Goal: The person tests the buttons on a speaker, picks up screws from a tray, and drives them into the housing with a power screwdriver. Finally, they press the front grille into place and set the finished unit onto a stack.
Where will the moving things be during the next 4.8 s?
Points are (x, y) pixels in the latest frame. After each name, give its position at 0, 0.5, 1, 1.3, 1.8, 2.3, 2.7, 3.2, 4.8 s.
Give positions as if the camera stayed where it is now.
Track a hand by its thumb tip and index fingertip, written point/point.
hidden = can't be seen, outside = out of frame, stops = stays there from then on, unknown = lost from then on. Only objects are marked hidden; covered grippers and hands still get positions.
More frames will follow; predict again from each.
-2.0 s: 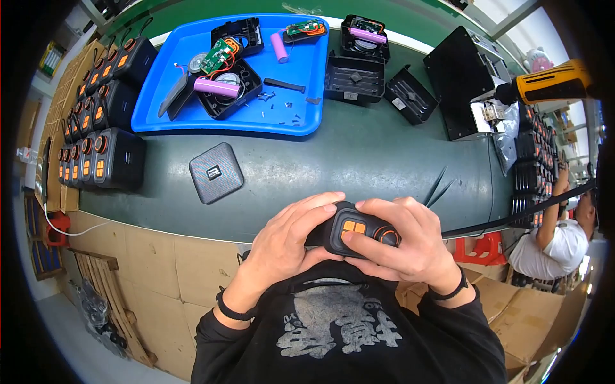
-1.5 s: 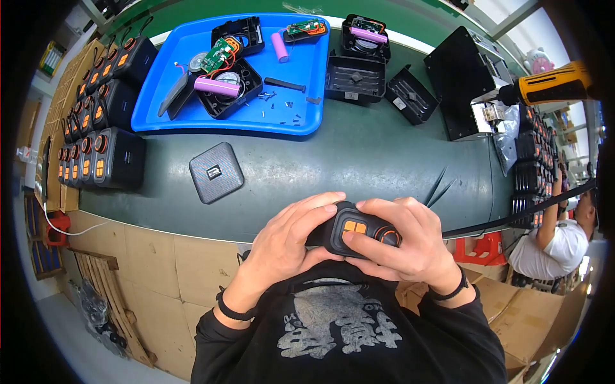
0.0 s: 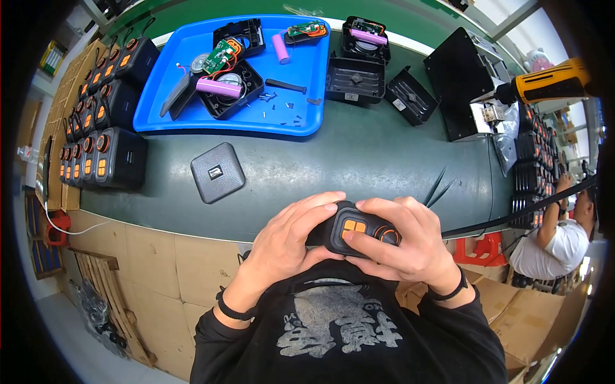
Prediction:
black speaker with orange buttons and knob: (354, 232) (358, 233) (334, 231) (335, 226) (330, 223) stops
left hand: (343, 255)/(336, 204) (341, 256)/(342, 209) (323, 247)/(311, 199) (317, 231)/(306, 187) (315, 218)/(304, 188) stops
right hand: (355, 248)/(350, 238) (355, 252)/(352, 235) (346, 265)/(387, 223) (340, 263)/(358, 211) (338, 260)/(358, 198) stops

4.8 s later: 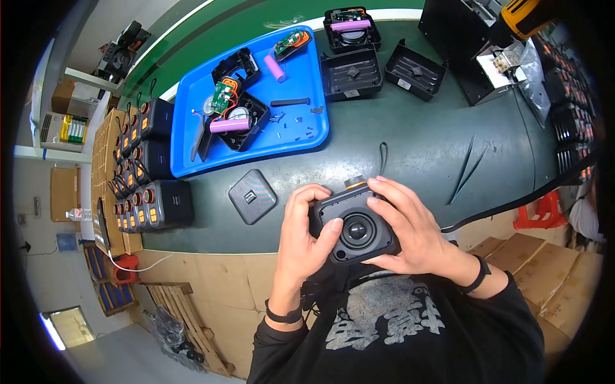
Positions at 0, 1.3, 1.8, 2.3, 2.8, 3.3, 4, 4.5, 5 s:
left hand: (339, 221)/(323, 194) (341, 223)/(324, 194) (341, 222)/(323, 194) (341, 222)/(324, 195) (350, 233)/(322, 195) (358, 263)/(324, 192) (354, 256)/(324, 191) (354, 252)/(331, 194) (353, 250)/(334, 197)

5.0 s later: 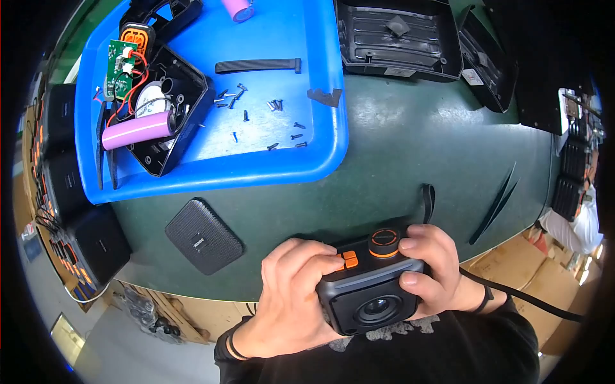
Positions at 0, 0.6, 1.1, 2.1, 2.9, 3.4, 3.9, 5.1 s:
black speaker with orange buttons and knob: (370, 287) (358, 289) (346, 292) (369, 254) (354, 290) (351, 282) (351, 282) (370, 307)
left hand: (356, 305)/(341, 261) (358, 303)/(331, 258) (340, 280)/(342, 248) (358, 313)/(343, 274) (348, 305)/(344, 258) (337, 274)/(326, 245) (336, 278)/(324, 248) (226, 269)/(159, 231)
right hand: (380, 295)/(390, 276) (337, 365)/(360, 266) (314, 327)/(343, 259) (334, 302)/(345, 280) (311, 326)/(346, 278) (316, 318)/(337, 267) (315, 313)/(334, 265) (380, 357)/(412, 326)

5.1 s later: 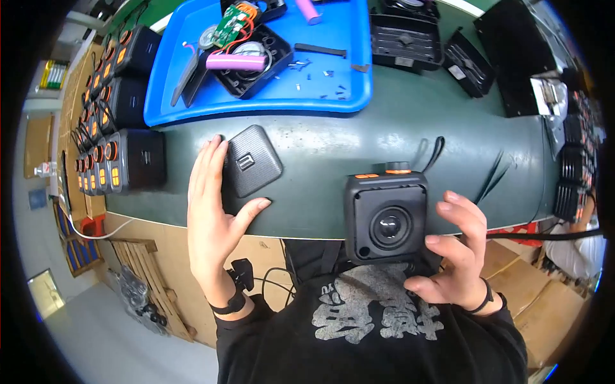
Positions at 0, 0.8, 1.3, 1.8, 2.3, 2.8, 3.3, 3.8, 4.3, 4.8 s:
black speaker with orange buttons and knob: (386, 215) (386, 215) (386, 215) (375, 218) (378, 216) (374, 217) (373, 216) (376, 218) (382, 217) (384, 221)
black square mesh speaker grille: (252, 161) (380, 259) (387, 240) (391, 227) (388, 226) (386, 225) (386, 223) (389, 222) (389, 222) (384, 220)
left hand: (258, 201)/(220, 140) (384, 292)/(376, 233) (378, 283)/(366, 210) (373, 256)/(330, 171) unknown
right hand: (396, 286)/(426, 238) (395, 298)/(412, 265) (388, 279)/(396, 232) (385, 267)/(400, 209) (383, 267)/(395, 206) (382, 266)/(395, 203) (384, 261)/(395, 203) (386, 258)/(396, 203) (391, 260)/(397, 200) (389, 261)/(431, 211)

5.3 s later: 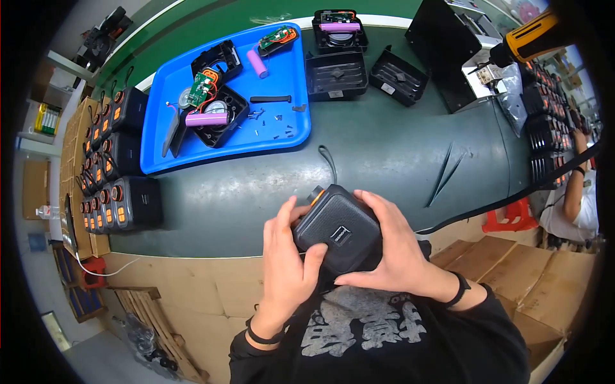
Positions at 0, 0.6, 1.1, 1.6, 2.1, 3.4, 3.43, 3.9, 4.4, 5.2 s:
black speaker with orange buttons and knob: (336, 231) (348, 229) (354, 222) (354, 217) (348, 224) (358, 233) (357, 235) (370, 241) (386, 232) (386, 244)
black square mesh speaker grille: (340, 234) (351, 232) (354, 232) (354, 229) (350, 230) (365, 256) (364, 257) (374, 271) (395, 256) hidden
left hand: (333, 244)/(294, 199) (362, 274)/(320, 197) (377, 270)/(340, 200) (380, 259)/(341, 197) (342, 254)/(290, 205) (349, 256)/(316, 188) (346, 256)/(316, 190) (364, 280)/(329, 203) (390, 289)/(340, 207) (378, 276)/(359, 235)
right hand: (341, 276)/(364, 192) (357, 259)/(367, 193) (355, 253)/(363, 196) (352, 255)/(363, 191) (363, 245)/(368, 179) (354, 277)/(369, 192) (354, 275)/(369, 193) (387, 264)/(375, 201) (431, 234)/(389, 192) (397, 290)/(402, 197)

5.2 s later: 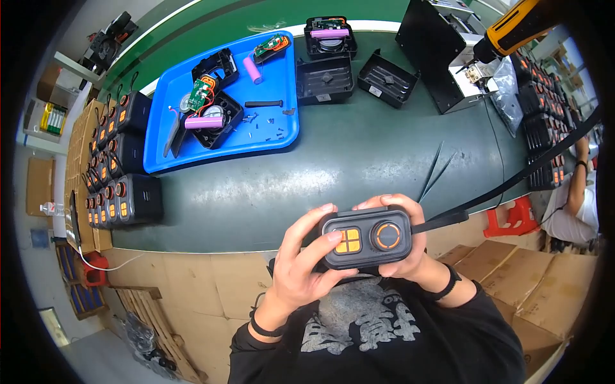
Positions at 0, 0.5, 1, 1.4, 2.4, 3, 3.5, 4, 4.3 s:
black speaker with orange buttons and knob: (365, 239) (351, 239) (348, 235) (348, 234) (349, 240) stops
left hand: (359, 271)/(337, 228) (348, 270)/(333, 244) (347, 267)/(331, 240) (348, 265)/(334, 239) (341, 264)/(346, 233) (343, 266)/(329, 229) (347, 267)/(332, 234) (345, 267)/(334, 243) (345, 268)/(334, 242)
right hand: (377, 286)/(382, 194) (358, 281)/(364, 199) (356, 274)/(361, 195) unknown

